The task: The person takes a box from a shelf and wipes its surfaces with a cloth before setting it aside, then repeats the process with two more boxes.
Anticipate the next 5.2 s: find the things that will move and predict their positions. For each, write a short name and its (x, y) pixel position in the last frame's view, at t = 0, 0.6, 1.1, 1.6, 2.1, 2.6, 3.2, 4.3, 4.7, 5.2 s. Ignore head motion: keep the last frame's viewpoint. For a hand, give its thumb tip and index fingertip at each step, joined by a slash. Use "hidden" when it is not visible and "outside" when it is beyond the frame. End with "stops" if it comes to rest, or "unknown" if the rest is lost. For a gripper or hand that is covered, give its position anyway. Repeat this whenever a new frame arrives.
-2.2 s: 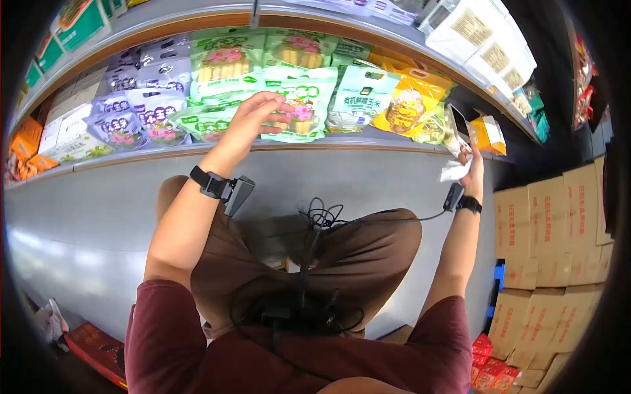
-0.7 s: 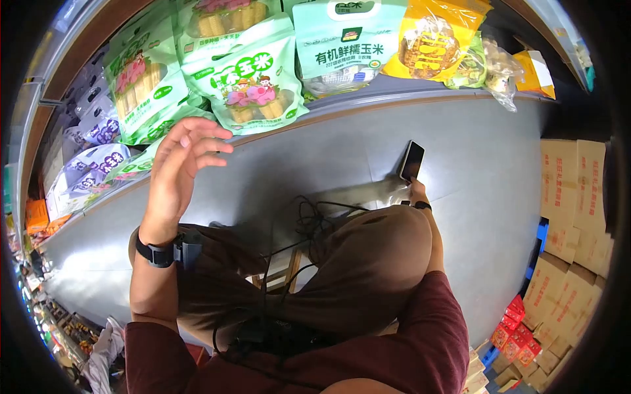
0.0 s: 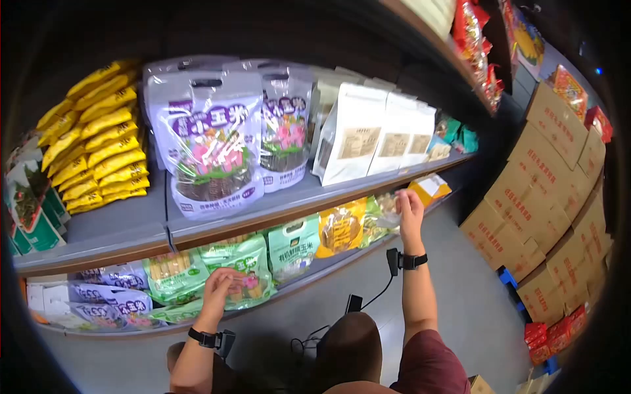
white wiping cloth: (391, 214) (395, 89) outside outside outside outside outside outside outside outside
left hand: (230, 275)/(235, 272) (231, 279)/(236, 275) (265, 244)/(269, 218) outside unknown
right hand: (402, 193)/(396, 195) outside/(389, 8) outside outside outside outside outside outside unknown

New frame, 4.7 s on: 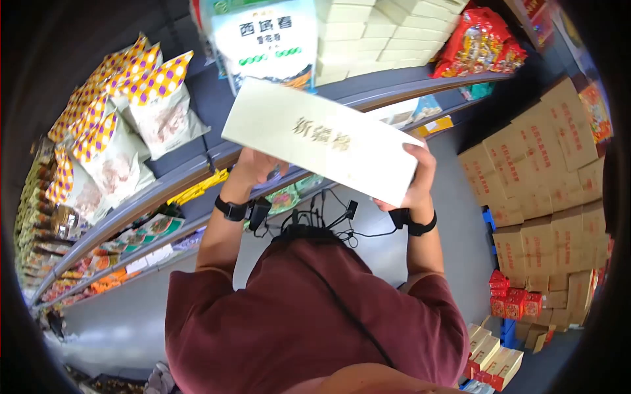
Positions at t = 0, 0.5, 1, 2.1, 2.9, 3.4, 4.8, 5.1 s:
white wiping cloth: (392, 148) (374, 145) (358, 143) (308, 95) (318, 97) (312, 99) (318, 102) (247, 114)
long cream box: (321, 138) (261, 141) (270, 116) (302, 115) (326, 100) (318, 101) (305, 110) (302, 108)
left hand: (260, 167)/(279, 118) (177, 144)/(207, 129) (205, 132)/(218, 123) (234, 140)/(241, 132) (280, 116)/(244, 86) (280, 126)/(257, 84) (239, 102)/(249, 107) (237, 102)/(249, 104)
right hand: (372, 200)/(407, 145) (325, 162)/(323, 106) (342, 120)/(364, 78) (300, 134)/(299, 99) (317, 127)/(319, 91) (311, 125)/(316, 87) (318, 123)/(319, 90) (253, 137)/(247, 100)

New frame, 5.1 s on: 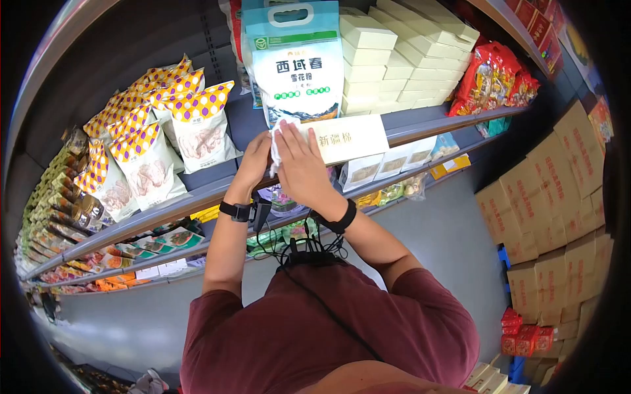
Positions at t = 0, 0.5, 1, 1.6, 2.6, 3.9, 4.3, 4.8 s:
white wiping cloth: (280, 143) (372, 129) (323, 145) (295, 151) (277, 146) hidden (273, 139) (274, 140)
left hand: (271, 132)/(281, 134) (269, 132)/(275, 130) (263, 133)/(258, 126) (264, 135)/(258, 126) (262, 135)/(254, 124) (254, 129)/(254, 125) (251, 129)/(271, 128) (249, 129)/(274, 128)
right hand: (284, 164)/(281, 131) (367, 143)/(378, 121) (329, 163)/(331, 132) (293, 173)/(302, 140) (276, 170)/(279, 136) unknown

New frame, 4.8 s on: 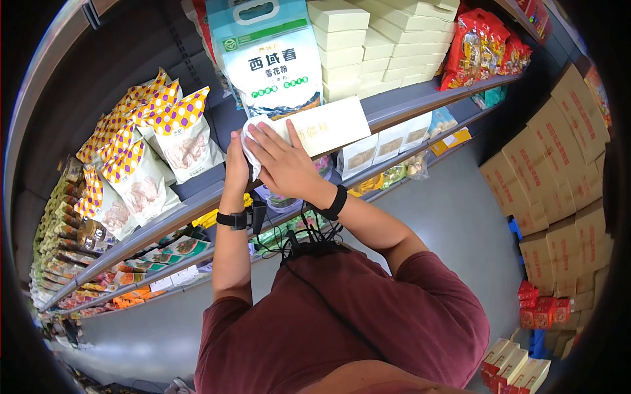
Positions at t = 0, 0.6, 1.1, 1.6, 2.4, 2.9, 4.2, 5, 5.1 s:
white wiping cloth: (253, 140) (262, 136) (272, 143) (348, 104) (361, 116) (300, 149) (370, 114) (340, 131) (355, 121)
long cream box: (309, 132) (315, 129) (320, 129) (318, 130) (340, 125) (353, 121) (334, 134) (337, 139) (336, 141)
left hand: (230, 132)/(255, 127) (242, 132)/(248, 122) (258, 140)/(248, 120) (264, 137)/(245, 117) (309, 148)/(276, 110) (322, 163)/(270, 136) (298, 172)/(275, 142) (300, 175)/(296, 158) (299, 172)/(294, 157)
right hand: (265, 167)/(249, 141) (274, 163)/(259, 139) (284, 162)/(276, 148) (353, 127)/(348, 103) (364, 133)/(365, 101) (324, 166)/(302, 148) (377, 127)/(372, 103) (350, 149)/(335, 131) (364, 137)/(355, 118)

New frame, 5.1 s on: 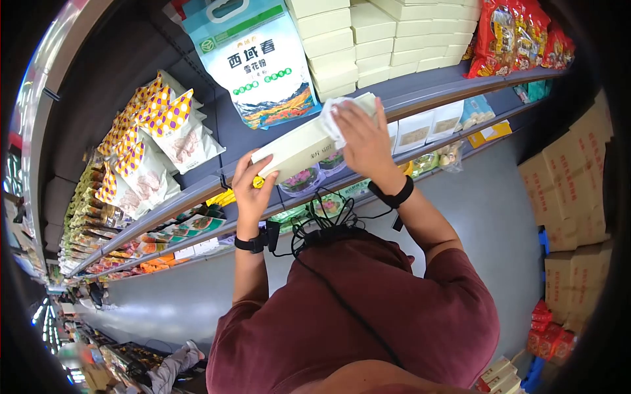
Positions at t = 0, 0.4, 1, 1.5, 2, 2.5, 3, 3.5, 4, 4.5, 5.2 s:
white wiping cloth: (335, 118) (381, 110) (369, 118) (306, 156) (373, 114) (358, 156) (322, 180) (291, 192) (316, 122) (266, 193) (274, 161)
long cream box: (314, 141) (318, 136) (318, 143) (322, 144) (329, 145) (324, 179) (306, 156) (293, 153) (294, 152) (300, 140) (299, 141)
left hand: (275, 172)/(269, 157) (273, 166)/(265, 149) (276, 172)/(262, 141) (319, 160)/(291, 126) (328, 159)/(296, 128) (319, 184)/(320, 181) (302, 192)/(266, 148) (302, 215)/(250, 175) (300, 212)/(250, 171) (299, 212)/(256, 174) (293, 212)/(248, 172)
right hand: (347, 137)/(334, 115) (380, 120)/(378, 101) (373, 137)/(367, 103) (325, 178)/(306, 169) (382, 137)/(365, 101) (352, 201)/(342, 142) (326, 185)/(320, 181) (303, 217)/(281, 186) (325, 147)/(310, 117) (289, 211)/(261, 187) (298, 187)/(271, 162)

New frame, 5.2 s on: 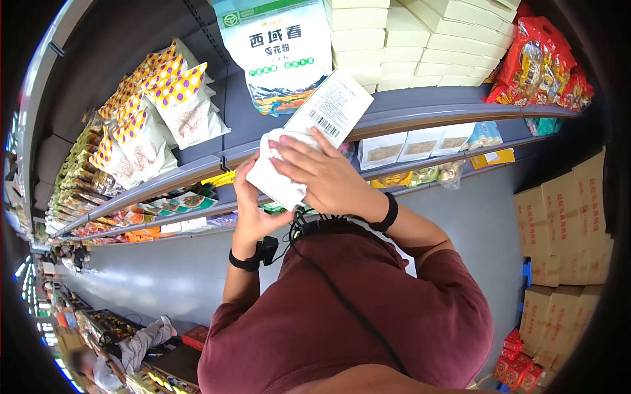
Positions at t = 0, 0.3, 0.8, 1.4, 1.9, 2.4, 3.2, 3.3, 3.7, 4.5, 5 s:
white wiping cloth: (283, 153) (357, 87) (368, 105) (361, 98) (335, 109) (343, 146) (420, 65) (421, 64) (402, 55) (462, 158) hidden
long cream box: (313, 136) (306, 138) (305, 135) (308, 140) (312, 143) (259, 154) (219, 151) (216, 152) (224, 140) (226, 127) (211, 136)
long cream box: (406, 29) (406, 29) (406, 29) (406, 29) (406, 29) (406, 29) (406, 29) (406, 29) (402, 24) (432, 76) (368, 128)
left hand: (294, 208)/(254, 160) (294, 207)/(254, 162) (278, 178)/(226, 143) (293, 183)/(265, 155) (294, 190)/(265, 164) (247, 210)/(205, 194) (229, 191)/(221, 170) (228, 196)/(219, 178) (233, 183)/(240, 154) (249, 178)/(242, 159) (252, 228)/(248, 185)
right hand: (303, 183)/(280, 153) (363, 109)/(354, 82) (363, 120)/(368, 90) (353, 120)/(348, 91) (332, 146)/(317, 114) (359, 168)/(338, 142) (424, 69)/(414, 44) (412, 53)/(413, 27) (392, 53)/(395, 22) (448, 139)/(470, 114) (384, 220)/(418, 215)

